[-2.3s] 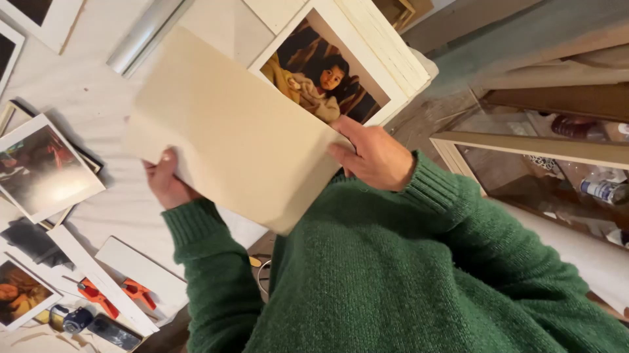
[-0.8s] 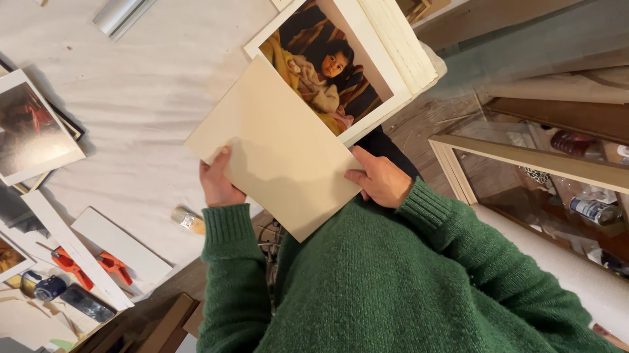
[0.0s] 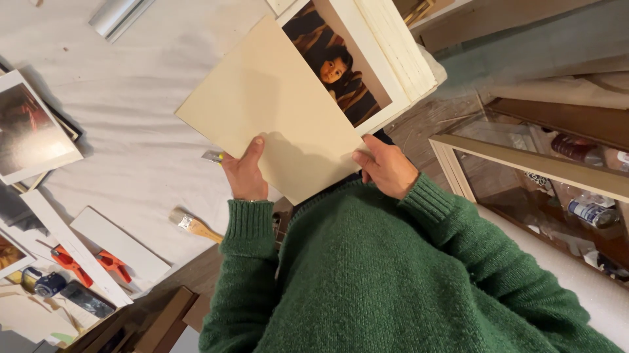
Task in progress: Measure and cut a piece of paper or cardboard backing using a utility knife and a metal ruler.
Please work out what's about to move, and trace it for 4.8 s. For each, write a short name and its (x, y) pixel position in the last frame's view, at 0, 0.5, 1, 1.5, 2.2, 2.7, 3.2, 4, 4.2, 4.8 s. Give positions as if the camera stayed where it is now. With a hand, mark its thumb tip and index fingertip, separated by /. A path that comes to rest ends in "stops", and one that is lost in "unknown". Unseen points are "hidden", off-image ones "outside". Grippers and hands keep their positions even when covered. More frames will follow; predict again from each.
beige cardboard sheet: (273, 110) (294, 59) (318, 46) (332, 44) (354, 32) (354, 34) (352, 37) (348, 40) (349, 39) (345, 44)
left hand: (260, 139)/(250, 124) (267, 97)/(256, 81) (267, 85)/(262, 74) (252, 79)/(234, 60) (251, 78)/(233, 56) (252, 79)/(233, 56) (252, 79)/(235, 56) (252, 80)/(234, 57) (251, 79)/(234, 57) (179, 50)/(159, 23)
right hand: (355, 154)/(353, 148) (385, 118)/(383, 119) (397, 108)/(396, 109) (399, 111)/(397, 111) (419, 112)/(419, 111) (414, 114)/(414, 112) (414, 115)/(414, 113) (414, 115)/(415, 114) (415, 115)/(415, 114) (426, 114)/(427, 113)

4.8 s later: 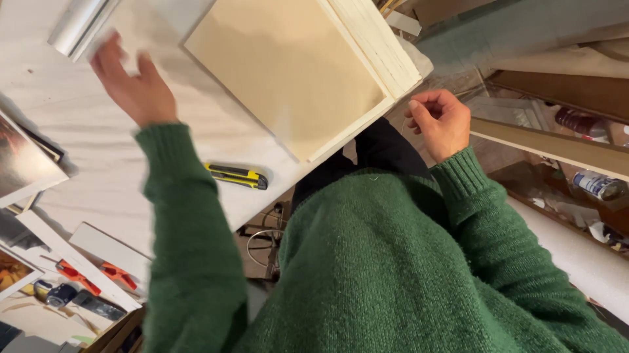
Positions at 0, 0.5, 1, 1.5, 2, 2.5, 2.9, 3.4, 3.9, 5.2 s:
silver metal ruler: (86, 20) (86, 20) (90, 6) outside (252, 47) (276, 61) (307, 54) (328, 58) (319, 58) (318, 59)
yellow and black utility knife: (234, 175) (234, 175) (234, 175) (234, 175) (234, 175) (234, 175) (234, 175) (231, 179) (265, 180) (406, 87)
left hand: (144, 60)/(116, 34) (149, 14)/outside (102, 27)/outside (98, 28)/(81, 22) (233, 76)/(292, 64) (318, 99)/(321, 67) (300, 109)/(294, 87) (221, 178)/(222, 155) (260, 156)/(269, 145) (315, 47)/(276, 3)
right hand: (415, 102)/(416, 101) (420, 111)/(422, 109) (406, 111)/(406, 110) (410, 113)/(409, 111) (360, 140)/(358, 129) (353, 153)/(346, 137) (371, 141)/(371, 125) (380, 126)/(385, 113) (356, 149)/(350, 126) (397, 110)/(415, 100)

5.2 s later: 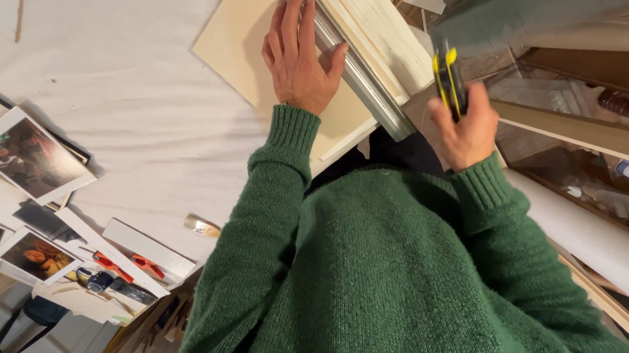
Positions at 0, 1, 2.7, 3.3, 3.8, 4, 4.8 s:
silver metal ruler: (346, 54) (354, 62) (364, 60) (360, 58) stops
yellow and black utility knife: (449, 82) (345, 19) (408, 40) (457, 109) (459, 110) (457, 111) (418, 52)
left hand: (343, 42)/outside (346, 73)/(318, 0) (354, 81)/(319, 4) (354, 83)/outside (354, 82)/outside stops
right hand: (427, 105)/(447, 94) (365, 23)/(370, 2) (403, 39)/(408, 22) (445, 138)/(446, 102) (443, 136)/(444, 104) (443, 134)/(445, 103) (422, 72)/(427, 44)

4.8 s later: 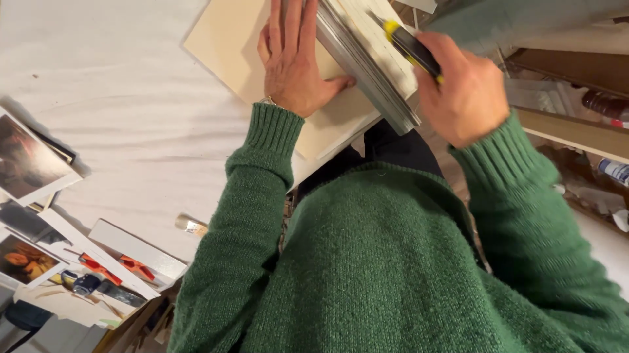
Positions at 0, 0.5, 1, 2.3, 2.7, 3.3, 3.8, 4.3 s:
yellow and black utility knife: (411, 47) (358, 12) (364, 10) (368, 11) (431, 92) (432, 110) (427, 108) (432, 81)
left hand: (352, 81)/outside (347, 82)/outside (349, 84)/outside (350, 80)/(308, 1) (351, 78)/(306, 2) (353, 83)/outside (359, 72)/outside (364, 73)/(297, 1)
right hand: (419, 69)/(424, 40) (360, 22)/outside (366, 18)/(371, 3) (370, 18)/(377, 9) (438, 108)/(440, 80) (439, 134)/(439, 100) (438, 132)/(437, 99) (441, 104)/(438, 64)

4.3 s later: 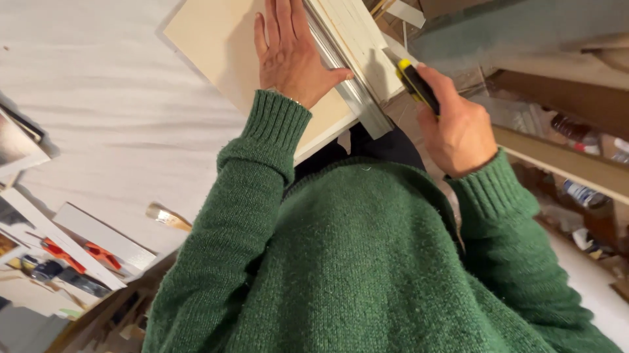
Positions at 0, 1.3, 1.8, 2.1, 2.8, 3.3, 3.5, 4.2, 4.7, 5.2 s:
silver metal ruler: (337, 59) (324, 53) (332, 49) (336, 46) (335, 40) stops
yellow and black utility knife: (417, 83) outside (336, 33) (392, 105) (323, 2) outside outside (414, 109) outside outside
left hand: (352, 70)/outside (352, 79)/outside (349, 68)/outside (347, 60)/(293, 0) (352, 64)/outside (350, 68)/outside (350, 66)/outside (352, 65)/outside (353, 66)/outside (352, 64)/outside
right hand: (423, 107)/(424, 66) (313, 12)/outside (351, 52)/(336, 20) (402, 125)/(393, 96) (335, 28)/outside outside outside (417, 128)/(411, 98) outside outside

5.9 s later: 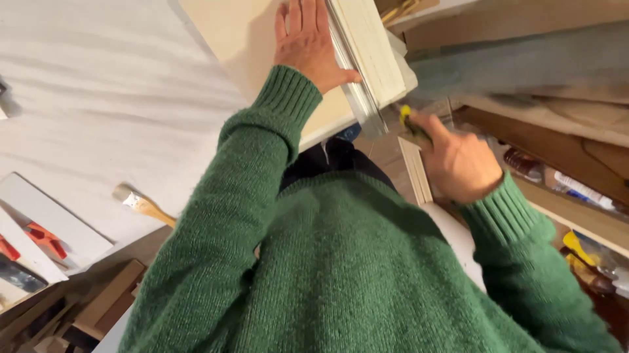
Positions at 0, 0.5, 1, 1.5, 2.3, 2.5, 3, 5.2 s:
yellow and black utility knife: (415, 127) outside (376, 66) (402, 121) outside outside (397, 121) (410, 86)
left hand: (359, 81)/outside (359, 80)/outside (362, 79)/outside (363, 76)/outside (361, 75)/outside (359, 73)/outside (358, 73)/outside (361, 71)/(321, 2)
right hand: (418, 151)/(411, 124) (346, 10)/outside unknown

